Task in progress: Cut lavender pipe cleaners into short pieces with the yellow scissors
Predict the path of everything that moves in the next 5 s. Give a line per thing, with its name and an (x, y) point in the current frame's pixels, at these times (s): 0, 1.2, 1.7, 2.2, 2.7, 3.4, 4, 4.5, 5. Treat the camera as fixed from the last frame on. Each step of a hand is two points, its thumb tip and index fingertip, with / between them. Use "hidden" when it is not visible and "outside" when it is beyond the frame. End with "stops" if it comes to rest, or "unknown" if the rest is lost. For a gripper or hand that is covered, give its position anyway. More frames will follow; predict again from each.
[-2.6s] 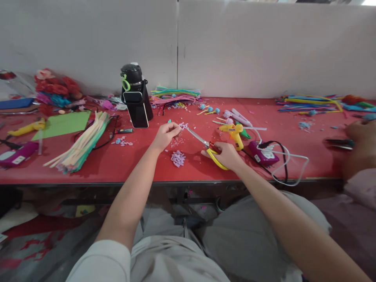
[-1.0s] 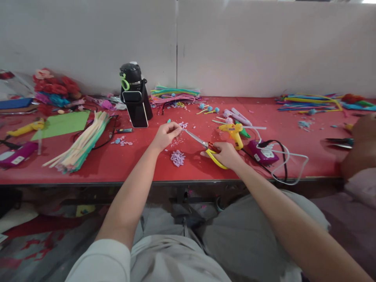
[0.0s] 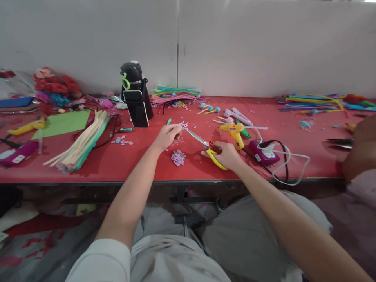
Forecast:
short lavender pipe cleaner piece: (182, 126) (182, 127) (181, 127) (180, 126) (180, 126) (181, 126) (178, 147) hidden hidden
left hand: (182, 126)/(178, 137) (182, 126)/(178, 136) (182, 126)/(178, 136) (181, 126)/(178, 136) (183, 126)/(177, 137) (183, 128)/(179, 135) (179, 144)/(173, 150) (167, 120)/(164, 129) (182, 125)/(181, 123)
right hand: (201, 153)/(220, 154) (201, 153)/(220, 154) (202, 152)/(219, 153) (201, 152)/(218, 154) (201, 152)/(217, 154) (201, 152)/(217, 154) (202, 151)/(219, 152) (212, 145)/(220, 146) unknown

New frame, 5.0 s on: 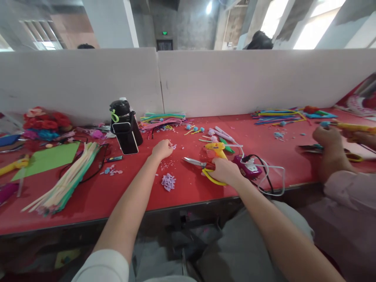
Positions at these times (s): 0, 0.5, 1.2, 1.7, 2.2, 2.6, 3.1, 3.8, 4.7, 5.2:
yellow-handled scissors: (202, 162) (205, 164) (204, 162) (196, 165) stops
left hand: (173, 148)/(171, 147) (171, 147)/(171, 149) (171, 146)/(171, 148) (169, 148)/(169, 156) (171, 148)/(170, 156) (172, 149)/(171, 157) (172, 149)/(170, 158) (172, 150)/(171, 157) (171, 149)/(170, 157) (170, 148)/(167, 159)

